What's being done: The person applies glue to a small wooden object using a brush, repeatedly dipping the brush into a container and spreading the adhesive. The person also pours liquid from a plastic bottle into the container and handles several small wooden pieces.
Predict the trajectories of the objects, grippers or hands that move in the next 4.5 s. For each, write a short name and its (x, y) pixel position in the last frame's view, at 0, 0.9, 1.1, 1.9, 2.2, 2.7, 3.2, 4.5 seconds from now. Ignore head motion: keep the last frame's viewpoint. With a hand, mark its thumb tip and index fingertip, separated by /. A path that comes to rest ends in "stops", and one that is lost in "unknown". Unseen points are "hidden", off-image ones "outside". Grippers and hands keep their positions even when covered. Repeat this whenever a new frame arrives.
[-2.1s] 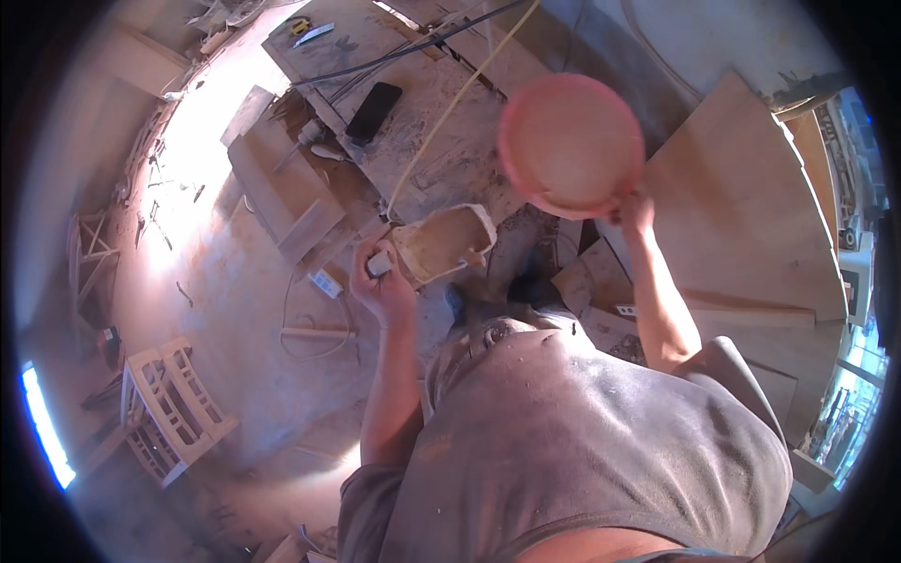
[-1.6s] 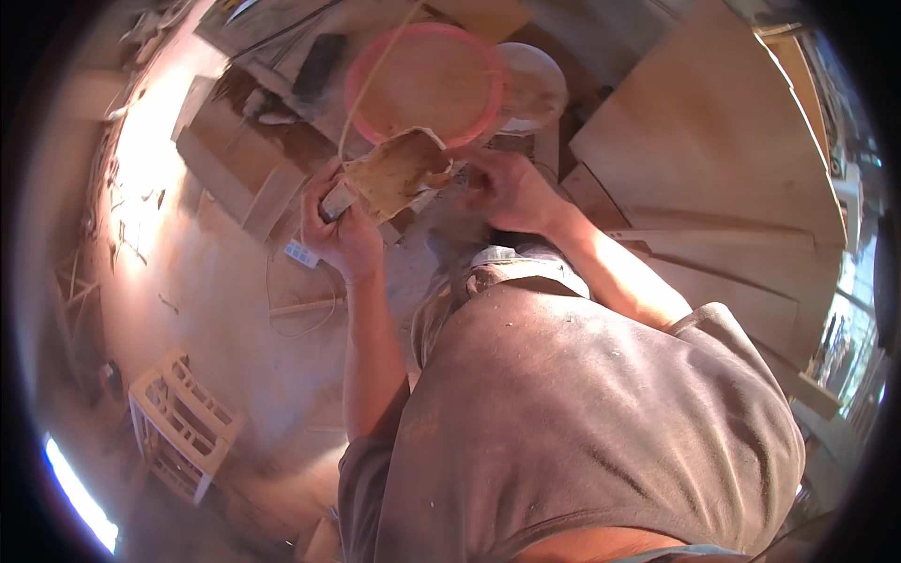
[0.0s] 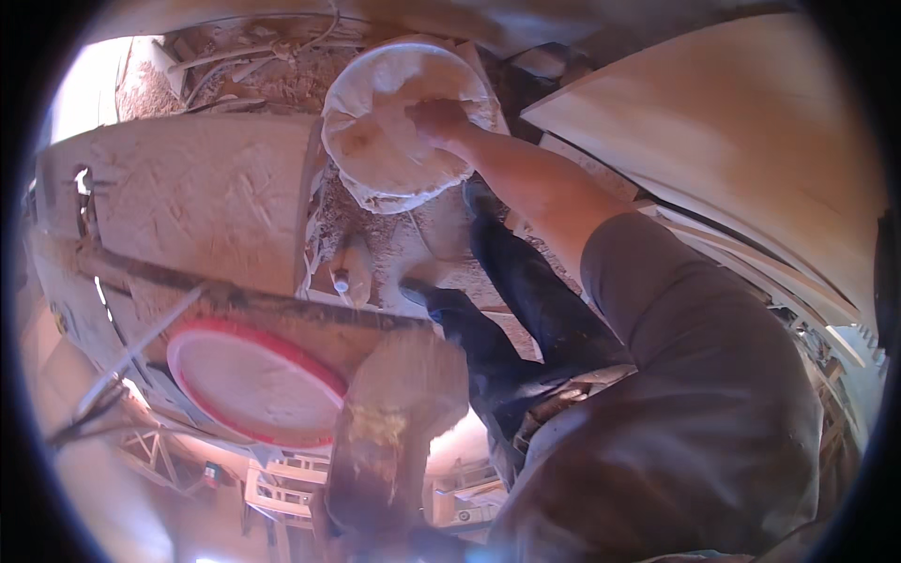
cut-open plastic bottle glue container: (394, 429) (400, 422) (399, 425) (393, 452) (407, 454) (417, 443) (417, 444) (390, 451)
wooden-handled glue brush: hidden hidden (423, 124) (469, 359) (431, 373) (458, 373) (462, 429) (452, 119)
left hand: (372, 477)/(364, 474) (342, 462)/(334, 459) (364, 497)/(351, 489) (330, 477)/(320, 461) (346, 468)/(338, 460) (362, 448)/(332, 454) (354, 445)/(333, 449) (334, 518)/(316, 509)
right hand: (419, 121)/(420, 118) (413, 132)/(418, 139) (422, 123)/(432, 133) (545, 335)/(504, 316) (507, 350)/(453, 373) (527, 361)/(478, 363) (549, 434)/(498, 423) (472, 130)/(472, 126)

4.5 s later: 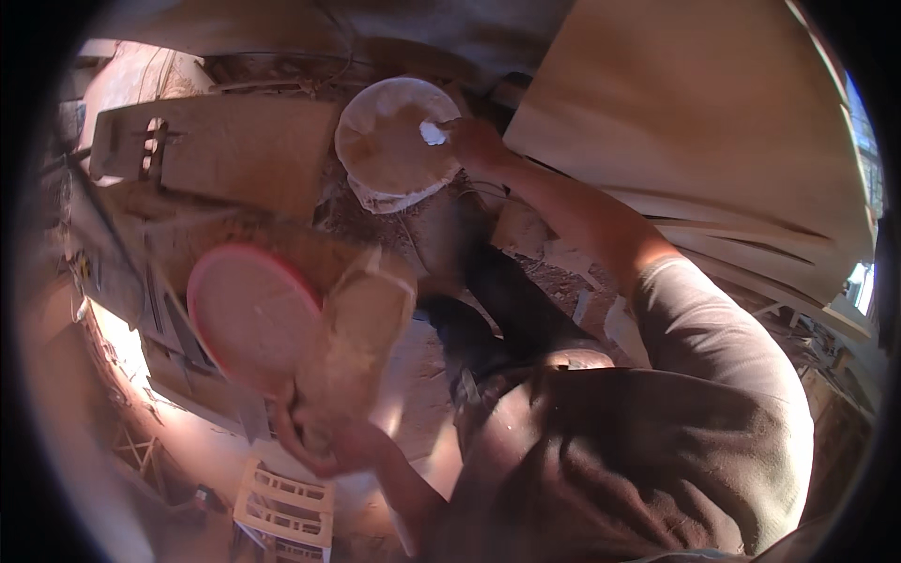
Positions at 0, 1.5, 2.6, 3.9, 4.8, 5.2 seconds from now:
cut-open plastic bottle glue container: (359, 345) (358, 328) (363, 329) (357, 362) (350, 362) (348, 363)
wooden-handled glue brush: (438, 132) (416, 135) (415, 303) (422, 306) stops
left hand: (296, 405)/(281, 397) (285, 399)/(277, 392) (325, 342)/(309, 340) (313, 363)/(291, 358) (322, 366)/(299, 357) (316, 367)/(298, 360)
right hand: (453, 140)/(453, 139) (425, 136)/(432, 142) (505, 154)/(476, 124) (294, 345)/(257, 280) (332, 167)/(271, 163) (307, 239)/(271, 223)

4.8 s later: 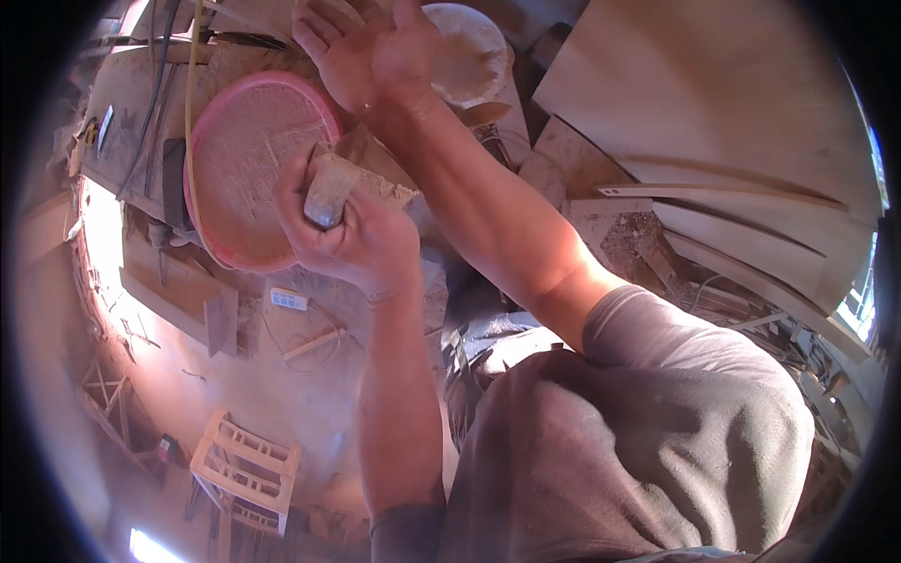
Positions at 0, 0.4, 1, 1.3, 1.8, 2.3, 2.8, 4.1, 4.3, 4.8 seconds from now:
cut-open plastic bottle glue container: (369, 172) (366, 171) (373, 158) (363, 169) (350, 211) (314, 351) (267, 342) (302, 358) (306, 385) (306, 355)
wooden-handled glue brush: (479, 114) (476, 116) (490, 110) (493, 122) (500, 156) (484, 324) (373, 250) (362, 319) (375, 371) (351, 350)
left hand: (332, 168)/(307, 152) (326, 161)/(305, 155) (338, 165)/(310, 142) (324, 172)/(301, 153) (303, 225)/(272, 204) (265, 353)/(218, 339) (224, 353)/(195, 341) (266, 357)/(228, 349) (281, 375)/(228, 371) (273, 348)/(238, 337)
right hand: outside (363, 39)/(322, 38) (443, 15)/outside (467, 48)/(394, 30) outside unknown

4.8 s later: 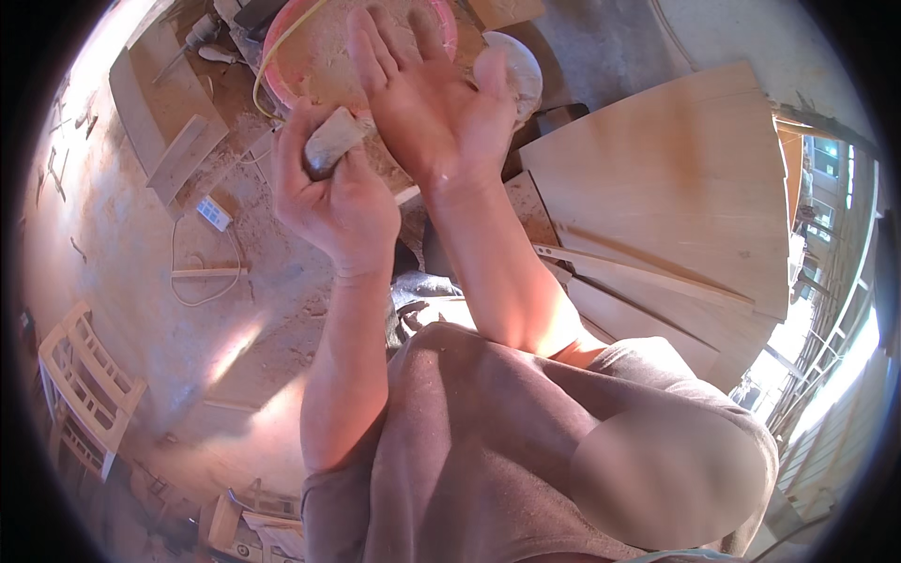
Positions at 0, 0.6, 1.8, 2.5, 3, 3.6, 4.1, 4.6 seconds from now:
round red plastic lid: (345, 49) (367, 43) (546, 103) (506, 71) stops
cut-open plastic bottle glue container: (369, 158) (288, 228) (330, 177) (398, 128) (476, 96) (493, 93) (499, 83) (520, 73)
wooden-handled glue brush: (429, 170) (344, 201) (384, 189) (437, 150) (461, 139) (523, 130) (538, 132) (557, 137)
left hand: (343, 131)/(314, 100) (210, 252)/(190, 241) (198, 175)/(188, 162) (308, 76)/(259, 72) (338, 31)/(303, 28) (429, 7)/(413, 18) (444, 17)/outside outside
right hand: (509, 45)/(421, 6) (449, 46)/(466, 51) (582, 152)/(582, 158) (527, 119)/(520, 106) (560, 122)/(517, 100) (529, 143)/(541, 107) (556, 159)/(550, 96) (603, 120)/(586, 109)

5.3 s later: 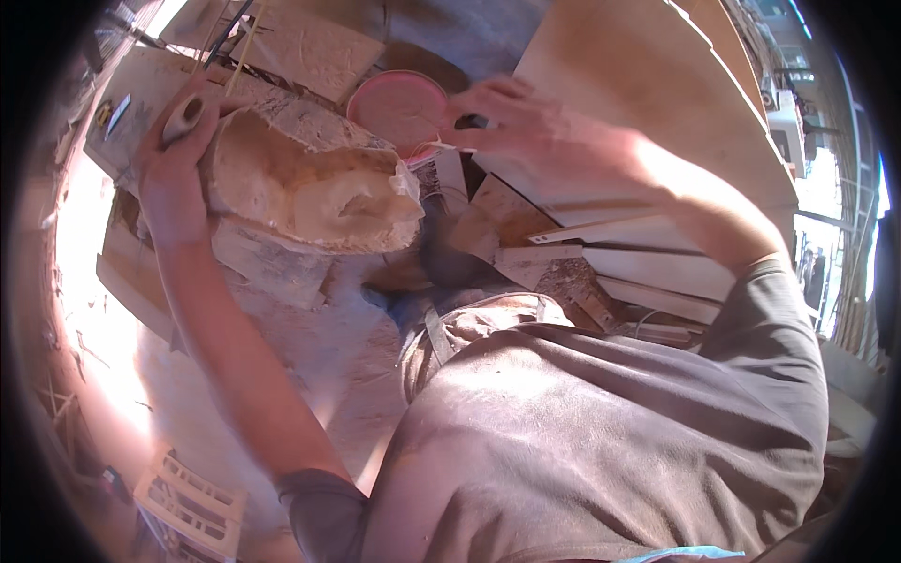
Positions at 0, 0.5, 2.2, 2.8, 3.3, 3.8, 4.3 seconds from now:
cut-open plastic bottle glue container: (310, 180) (312, 191) (345, 183) (343, 172) (349, 173) stops
wooden-handled glue brush: (380, 207) (363, 211) (374, 223) (384, 158) (390, 167) (391, 169) (392, 174)
left hand: (202, 102)/(204, 78) (206, 149)/(187, 127) (264, 152)/(260, 151) (281, 151)/(268, 143) (292, 146)/(290, 133) (291, 152)/(293, 134) (296, 155)/(297, 137)
right hand: (500, 153)/(445, 145) (409, 250)/(421, 158) (396, 208)/(422, 157) (386, 201)/(395, 146) (410, 174)/(374, 156) (433, 196)/(406, 149) (425, 198)/(390, 154)

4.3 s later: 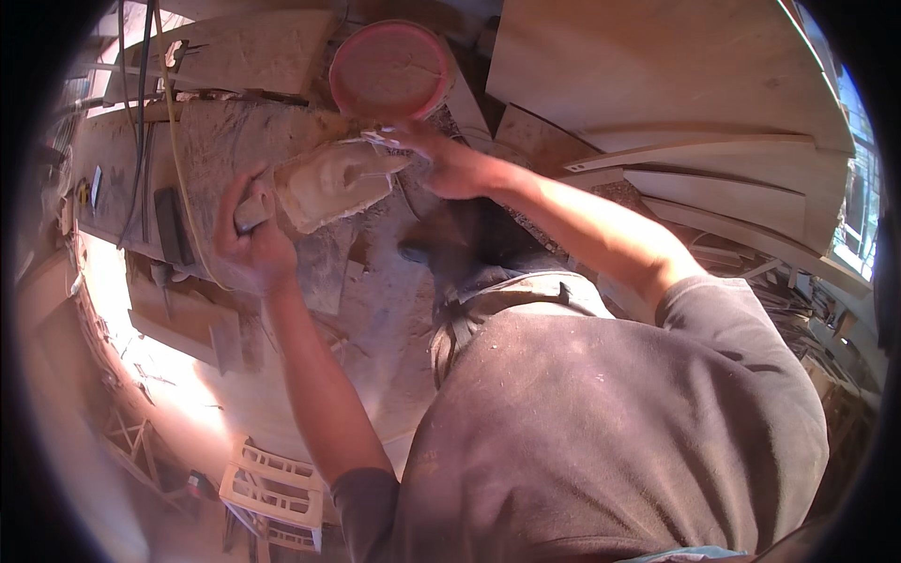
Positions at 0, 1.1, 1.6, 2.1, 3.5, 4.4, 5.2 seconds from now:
wooden-handled glue brush: (376, 167) (370, 194) (373, 197) (367, 199) (363, 205) (360, 186) hidden
left hand: (259, 186)/(253, 167) (262, 178)/(256, 163) (259, 180)/(252, 164) (265, 177)/(258, 163) (274, 165)/(260, 150) (267, 141)/(246, 109) (272, 126)/(252, 105)
right hand: (428, 173)/(373, 136) (432, 177)/(397, 119) (425, 205)/(379, 169) (440, 135)/(386, 145) (446, 142)/(369, 148) (464, 129)/(401, 118) (405, 215)/(343, 197)

